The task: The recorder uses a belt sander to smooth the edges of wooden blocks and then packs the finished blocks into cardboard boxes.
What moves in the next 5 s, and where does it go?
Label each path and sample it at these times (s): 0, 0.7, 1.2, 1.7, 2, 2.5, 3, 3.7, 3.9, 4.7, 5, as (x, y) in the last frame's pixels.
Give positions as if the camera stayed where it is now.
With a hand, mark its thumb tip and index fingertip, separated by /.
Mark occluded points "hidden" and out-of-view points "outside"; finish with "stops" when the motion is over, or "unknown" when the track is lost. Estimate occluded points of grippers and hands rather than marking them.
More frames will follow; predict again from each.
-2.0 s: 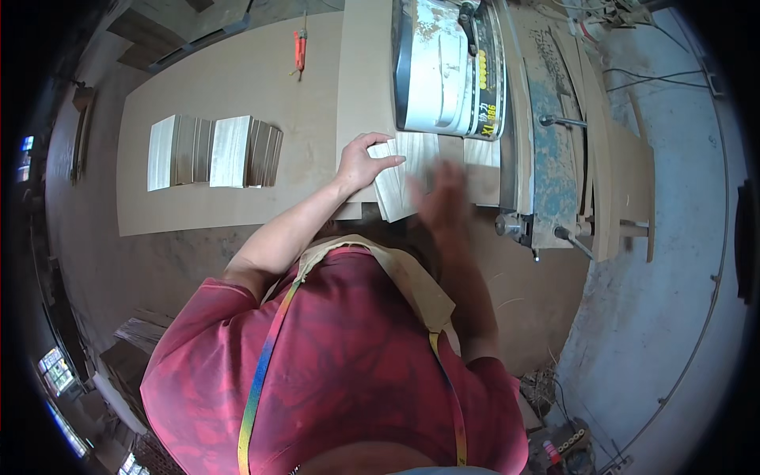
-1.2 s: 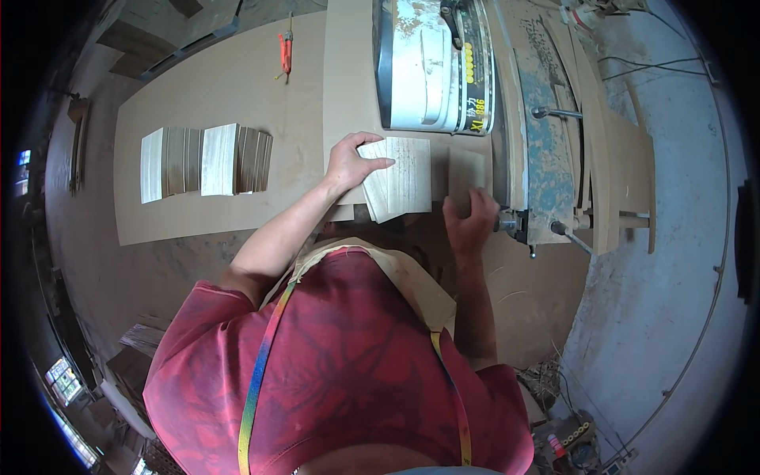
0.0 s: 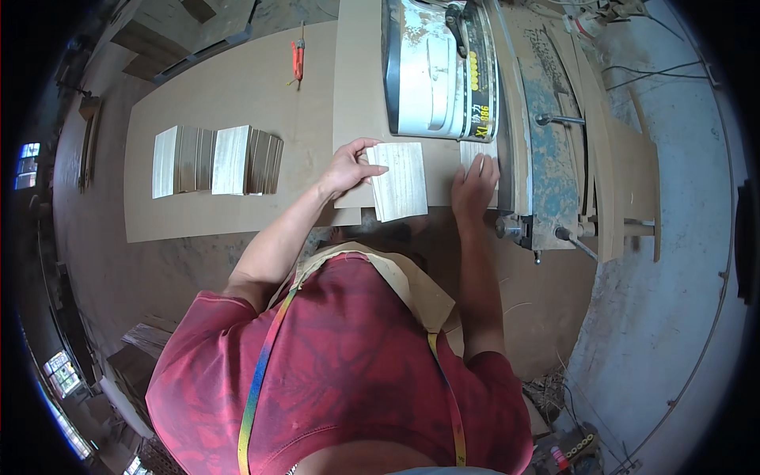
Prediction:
stack of thin wooden blocks: (398, 179) (402, 178) (401, 185) (406, 181) (403, 186) (403, 182) (406, 181) (401, 187) (413, 184) stops
thin wooden block: hidden (484, 180) (488, 153) hidden hidden hidden hidden hidden hidden hidden hidden
thin wooden block: hidden hidden (425, 173) (485, 165) (487, 150) hidden hidden hidden hidden hidden hidden
thin wooden block: hidden hidden hidden hidden (421, 166) (482, 163) hidden hidden hidden hidden hidden
thin wooden block: hidden hidden hidden hidden hidden hidden (443, 175) (483, 144) hidden hidden hidden
thin wooden block: hidden hidden hidden hidden hidden hidden hidden (428, 175) (472, 185) (485, 148) hidden
thin wooden block: hidden hidden hidden hidden hidden hidden hidden hidden hidden (477, 189) (483, 161)
left hand: (382, 171)/(384, 148) (390, 165)/(387, 151) (398, 163)/(391, 149) (394, 165)/(389, 159) (398, 160)/(391, 154) (387, 163)/(386, 156) (400, 159)/(395, 151) (399, 161)/(397, 155) (394, 163)/(393, 159) (400, 162)/(397, 164) (392, 163)/(391, 165)
right hand: (460, 170)/(475, 155) (466, 199)/(488, 186) (415, 198)/(433, 179) (464, 175)/(482, 163) (407, 195)/(423, 173) (464, 182)/(479, 168) (427, 202)/(447, 183) (421, 197)/(436, 177) (455, 202)/(473, 187) (457, 205)/(476, 188) (465, 173)/(477, 158)

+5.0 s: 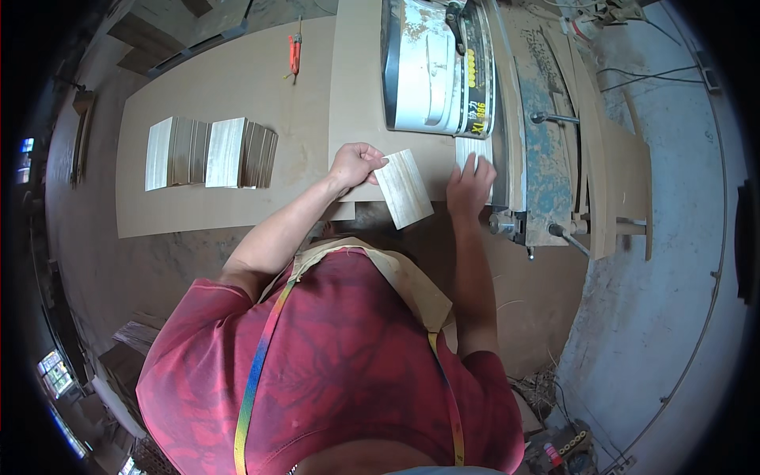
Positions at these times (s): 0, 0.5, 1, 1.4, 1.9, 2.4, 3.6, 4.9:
stack of thin wooden blocks: (227, 152) (227, 152) (227, 152) (227, 152) (227, 152) (227, 152) (262, 138) (367, 168)
thin wooden block: hidden (431, 194) (454, 210) (466, 194) (478, 162) hidden hidden hidden
left hand: (382, 163)/(381, 164) (413, 167)/(413, 169) (432, 175)/(436, 166) (432, 179)/(437, 172) (380, 185)/(388, 176) (315, 205)/(324, 203) (296, 140)/(292, 155) (378, 140)/(382, 121)
right hand: (456, 173)/(468, 158) (412, 216)/(435, 194) (437, 224)/(461, 209) (450, 206)/(471, 193) (463, 169)/(480, 161) (399, 158)/(402, 144) (311, 126)/(323, 139) (393, 182)/(410, 159)

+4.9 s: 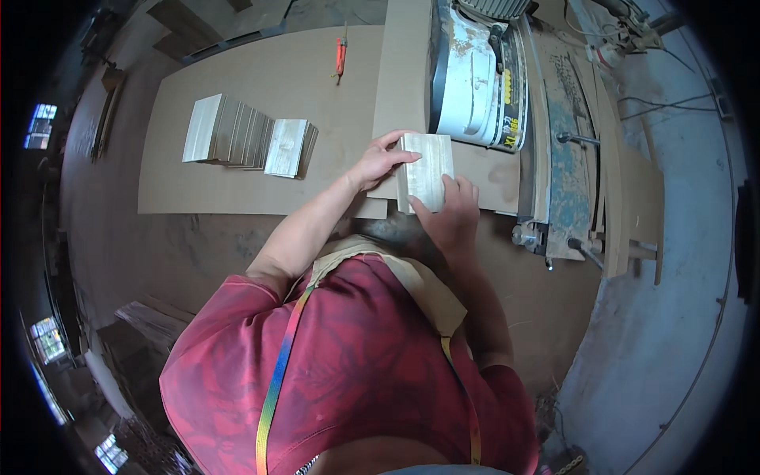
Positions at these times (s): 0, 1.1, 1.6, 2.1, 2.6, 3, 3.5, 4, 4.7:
thin wooden block: hidden (494, 193) (498, 168) hidden hidden hidden hidden hidden hidden
thin wooden block: hidden hidden hidden (431, 174) (435, 174) (488, 199) (493, 174) hidden hidden
thin wooden block: hidden hidden hidden hidden hidden hidden hidden (489, 197) (500, 162)
left hand: (415, 158)/(419, 141) (400, 162)/(405, 144) (414, 158)/(411, 147) (394, 129)/(414, 149) (396, 134)/(411, 148) (406, 164)/(409, 147) (408, 161)/(409, 146) stops
right hand: (426, 198)/(444, 178) (478, 211)/(491, 204) (446, 180)/(469, 164) (412, 204)/(437, 177) (420, 203)/(442, 175) (468, 218)/(485, 204) (464, 176)/(482, 164) (461, 213)/(488, 199) (443, 210)/(468, 193)

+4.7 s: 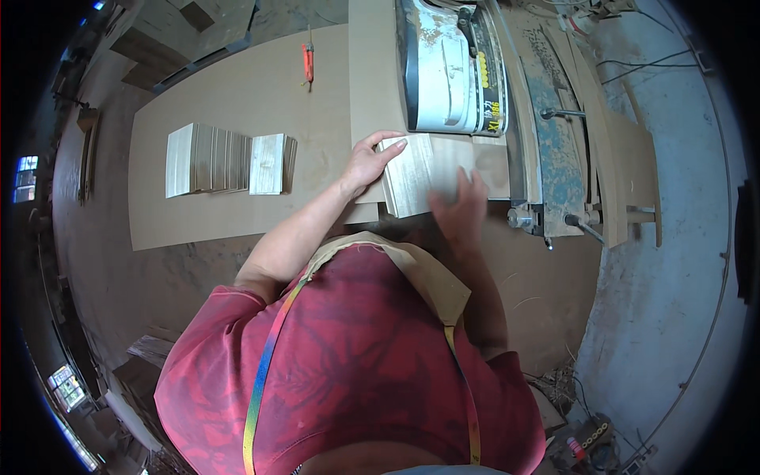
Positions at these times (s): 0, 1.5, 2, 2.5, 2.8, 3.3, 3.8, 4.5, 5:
thin wooden block: hidden hidden (466, 182) (468, 207) (485, 182) (485, 158) (486, 140) hidden hidden
thin wooden block: hidden hidden hidden hidden hidden hidden (428, 162) (484, 151) hidden
left hand: (400, 150)/(399, 138) (402, 155)/(400, 140) (402, 156)/(397, 140) (388, 162)/(392, 141) (388, 158)/(392, 137) (393, 154)/(395, 138) (401, 151)/(397, 136) (396, 151)/(392, 135) (385, 163)/(391, 140)
right hand: (438, 196)/(461, 175) (472, 159)/(489, 149) (448, 203)/(470, 181) (456, 230)/(474, 208) (464, 205)/(483, 186) (473, 160)/(483, 147) (417, 185)/(439, 162) (417, 167)/(438, 147) (469, 186)/(488, 174)

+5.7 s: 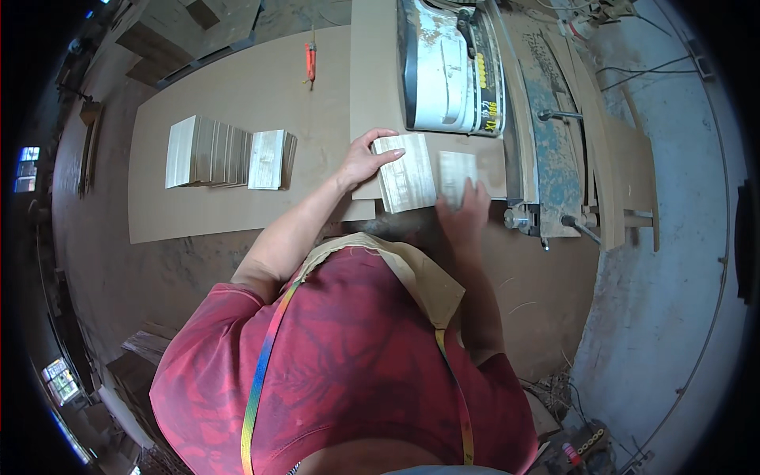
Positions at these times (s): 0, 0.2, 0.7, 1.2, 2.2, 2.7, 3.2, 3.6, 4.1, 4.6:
thin wooden block: (457, 178) (485, 173) (487, 158) (487, 158) hidden hidden hidden hidden hidden hidden
thin wooden block: hidden hidden (429, 168) (469, 206) (486, 163) (487, 143) hidden hidden hidden hidden
thin wooden block: hidden hidden hidden hidden hidden (424, 162) (490, 172) (488, 152) hidden hidden
left hand: (398, 159)/(395, 137) (389, 162)/(392, 142) (399, 153)/(394, 134) (386, 159)/(393, 137) (391, 155)/(385, 143) (404, 158)/(399, 143) (391, 165)/(396, 148) (400, 160)/(399, 143) (397, 139)/(403, 135) (390, 134)/(406, 136)
right hand: (444, 196)/(465, 180) (468, 184)/(486, 172) (413, 190)/(436, 167) (454, 226)/(475, 205) (472, 179)/(485, 167) (415, 187)/(435, 168) (473, 190)/(488, 176) (422, 176)/(438, 159) (397, 185)/(419, 160) (406, 187)/(419, 164)

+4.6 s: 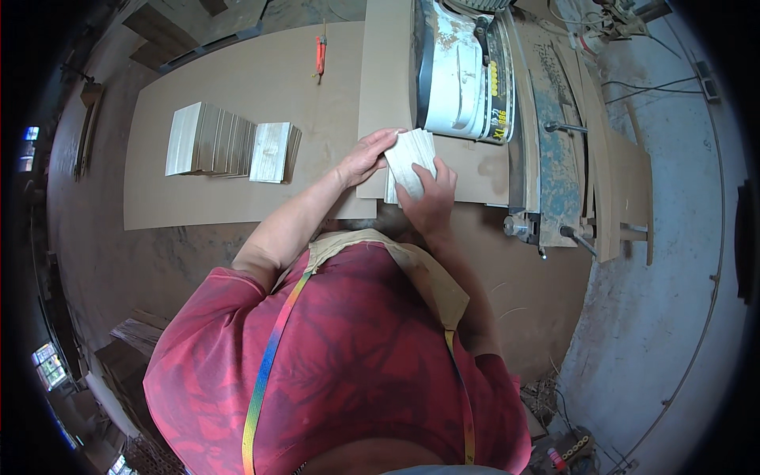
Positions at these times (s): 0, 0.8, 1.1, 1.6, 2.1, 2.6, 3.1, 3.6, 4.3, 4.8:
stack of thin wooden blocks: (411, 165) (403, 168) (408, 172) (403, 173) (397, 176) (409, 174) (404, 175) (397, 172) (405, 168) (402, 173)
thin wooden block: hidden hidden hidden (481, 169) (487, 149) hidden hidden hidden hidden hidden
thin wooden block: hidden hidden hidden hidden (435, 176) (484, 162) hidden hidden hidden hidden
thin wooden block: hidden hidden hidden hidden hidden hidden (479, 185) (484, 153) hidden hidden
thin wooden block: hidden hidden hidden hidden hidden hidden hidden (416, 168) (409, 163) (481, 182)
left hand: (391, 132)/(406, 135) (387, 154)/(392, 133) (395, 153)/(392, 137) (390, 156)/(391, 140) (397, 159)/(395, 144) (398, 160)/(395, 146) (395, 161)/(391, 147) (397, 155)/(390, 139) (381, 136)/(394, 130) (386, 164)/(391, 140)
right hand: (404, 186)/(418, 164) (467, 169)/(482, 162) (426, 169)/(446, 154) (461, 183)/(483, 172) (408, 197)/(435, 175) (466, 159)/(481, 151) (457, 204)/(479, 191) (398, 182)/(421, 160) (388, 179)/(408, 156) (456, 192)/(474, 179)

